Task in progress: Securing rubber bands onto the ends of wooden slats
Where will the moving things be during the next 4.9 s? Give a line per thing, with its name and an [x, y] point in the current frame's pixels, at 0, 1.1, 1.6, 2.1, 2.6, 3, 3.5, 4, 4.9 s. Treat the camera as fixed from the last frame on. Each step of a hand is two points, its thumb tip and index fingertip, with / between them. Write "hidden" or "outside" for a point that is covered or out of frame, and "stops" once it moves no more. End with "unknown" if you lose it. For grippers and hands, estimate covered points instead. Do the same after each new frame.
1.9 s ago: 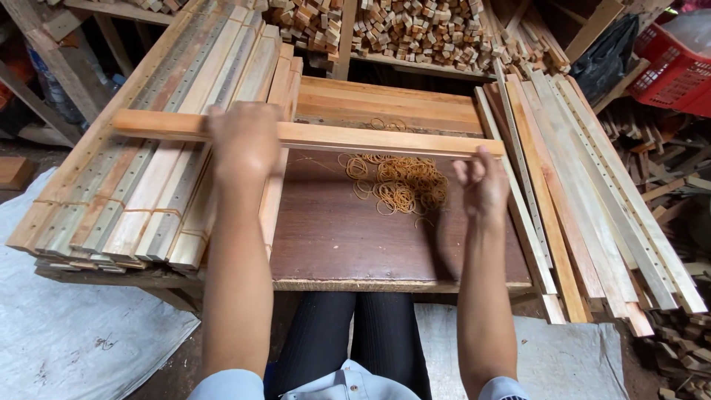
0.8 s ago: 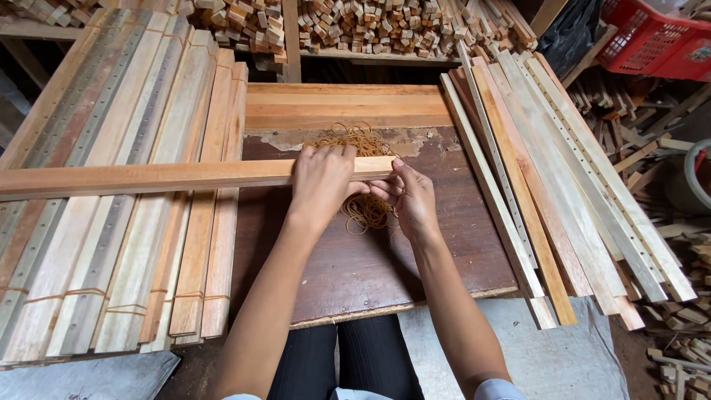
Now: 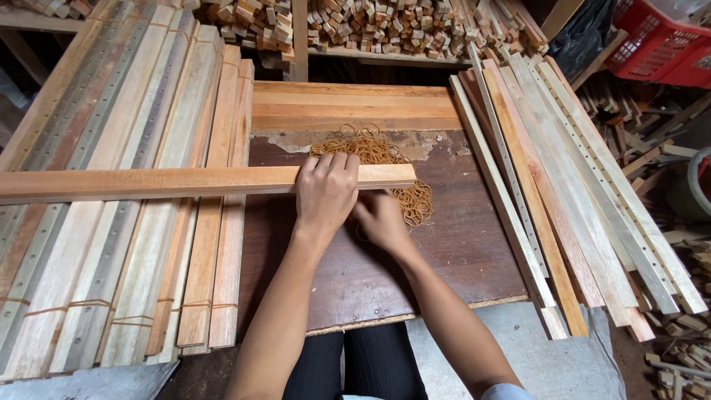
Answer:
orange-brown wooden slat bundle: [194, 182] [183, 183] [185, 182] [186, 186] [181, 187] [178, 188] [198, 191] [280, 164] [154, 169]
tan rubber band: hidden [384, 187] [387, 207] [392, 190] [395, 201] [393, 204] hidden hidden hidden
left hand: [343, 175]/[350, 170] [349, 176]/[358, 168] [352, 171]/[357, 172] [355, 185]/[360, 185] [358, 196]/[361, 195] [358, 197]/[364, 196] [363, 232]/[375, 227] [323, 242]/[329, 227] [144, 247]/[163, 224]
right hand: [354, 206]/[352, 201] [381, 183]/[395, 168] [416, 245]/[408, 275] [441, 198]/[413, 195] [396, 189]/[389, 178] [384, 219]/[385, 196] [391, 235]/[381, 244] [347, 273]/[336, 258] [102, 310]/[141, 262]

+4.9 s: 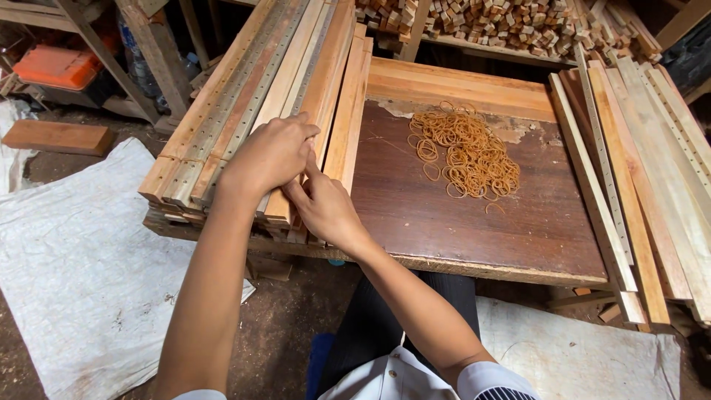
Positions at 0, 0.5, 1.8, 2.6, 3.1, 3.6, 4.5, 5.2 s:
pale wooden slat pair: [591, 178] [591, 178] [588, 184] [557, 181] [561, 185] [581, 176] [555, 183] [491, 174]
yellowish wooden slat: hidden hidden [588, 219] [605, 189] [649, 173] stops
left hand: [309, 148]/[319, 138] [314, 156]/[323, 146] [588, 230]/[571, 217] [557, 229]/[542, 213] [561, 231]/[546, 216] [559, 227]/[541, 212] [568, 221]/[539, 210] [490, 198]/[473, 187]
right hand: [287, 178]/[302, 161] [284, 196]/[312, 159] [605, 243]/[609, 239] [595, 241]/[600, 234] [606, 238]/[612, 240] [602, 223]/[600, 207] [554, 245]/[550, 246] [509, 157]/[501, 168]

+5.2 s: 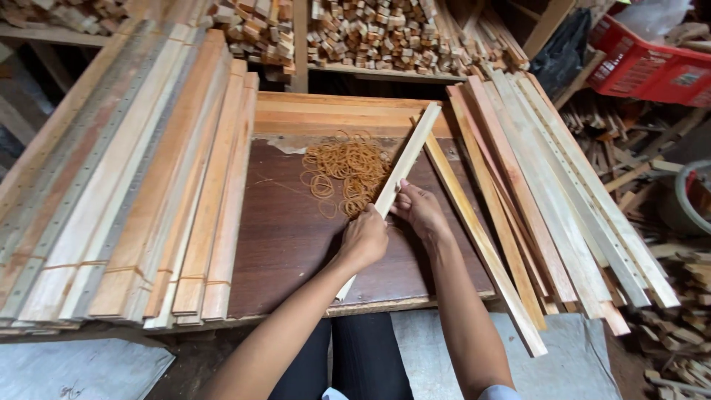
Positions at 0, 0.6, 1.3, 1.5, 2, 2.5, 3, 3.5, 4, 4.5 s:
pale wooden slat pair: [387, 198] [389, 197] [271, 151] [197, 152] [188, 159] [207, 164] [202, 165] [214, 170] [214, 169] [206, 169]
yellowish wooden slat: [475, 231] [484, 217] stops
left hand: [385, 224]/[372, 213] [388, 222]/[377, 215] [212, 173]/[220, 161] [117, 163]/[128, 144] [363, 172]/[362, 136] [363, 179]/[364, 167] [354, 185]/[345, 164] [342, 169]/[344, 168] [342, 171]/[346, 170] [346, 174]/[349, 173]
right hand: [400, 179]/[396, 190] [449, 164]/[447, 169] [436, 130]/[437, 140] [395, 145]/[398, 148] [402, 146]/[384, 160] [390, 149]/[379, 166] [391, 153]/[380, 169] [368, 200]/[366, 197] [393, 182]/[394, 174] [392, 173]/[400, 159]

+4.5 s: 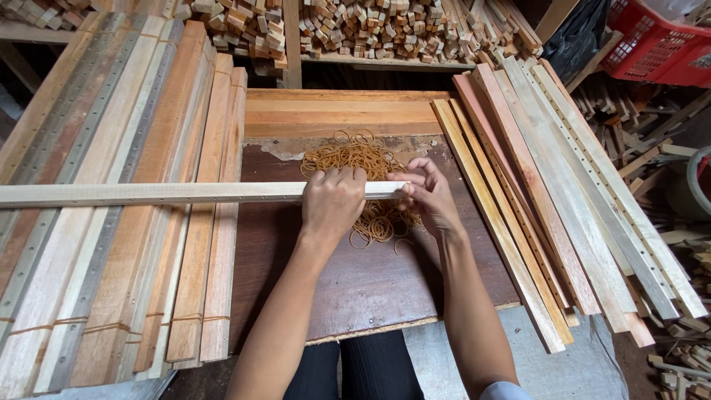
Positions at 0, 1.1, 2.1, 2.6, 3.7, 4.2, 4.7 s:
pale wooden slat pair: [194, 192] [200, 194] [176, 196] [163, 202] [384, 202] [209, 183] [158, 190]
tan rubber band: [402, 191] [386, 190] [385, 200] hidden [288, 280] [3, 214] outside
left hand: [351, 187]/[354, 186] [354, 187]/[367, 170] [378, 192]/[372, 170] [346, 263]/[365, 234] [374, 236]/[378, 207] [155, 195]/[184, 186] [363, 194]/[348, 158]
right hand: [403, 186]/[410, 169] [434, 195]/[411, 201] [382, 220]/[376, 198] [372, 225]/[368, 241] [430, 175]/[409, 169] [448, 155]/[444, 160] [403, 160]/[389, 158]

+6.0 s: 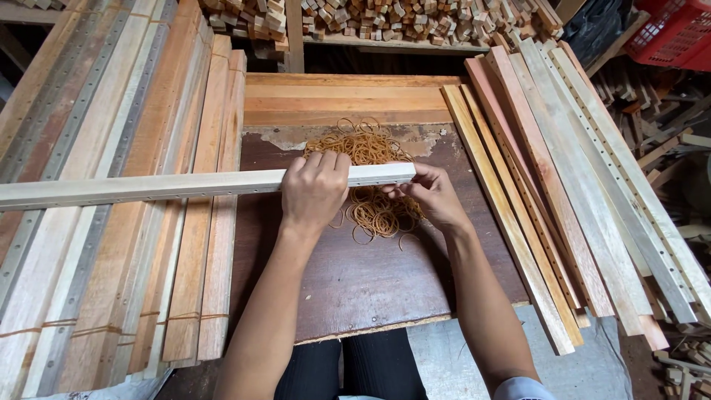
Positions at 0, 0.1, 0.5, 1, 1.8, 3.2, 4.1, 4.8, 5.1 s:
pale wooden slat pair: [194, 184] [192, 184] [194, 183] [188, 184] [177, 184] [155, 193] [154, 190] [284, 194] [254, 212]
tan rubber band: hidden hidden [378, 218] [412, 178] [360, 182] [386, 199] [379, 212] [363, 304] hidden
left hand: [335, 166]/[340, 170] [335, 168]/[339, 172] [337, 163]/[341, 173] [335, 160]/[341, 173] [337, 164]/[342, 172] [363, 244]/[339, 231] [278, 186]/[273, 179] [323, 203]/[310, 185] [285, 237]/[264, 198]
right hand: [397, 189]/[389, 168] [395, 190]/[389, 170] [376, 221]/[374, 214] [422, 169]/[414, 154] [348, 206]/[367, 205] [383, 212]/[380, 193] [375, 234]/[371, 204] [344, 291]/[333, 237] [262, 290]/[271, 237]

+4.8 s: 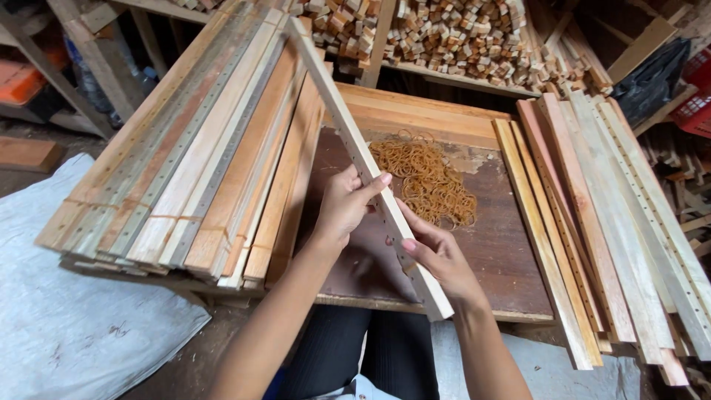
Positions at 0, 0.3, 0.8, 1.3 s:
pale wooden slat pair: [364, 164] [337, 175] [286, 161] [282, 152]
left hand: [393, 177]/[379, 167] [357, 199]/[342, 170] [275, 196]/[279, 205] [269, 209]/[276, 204]
right hand: [401, 246]/[396, 205] [332, 236]/[345, 198] [259, 223]/[287, 186] [251, 214]/[247, 193]

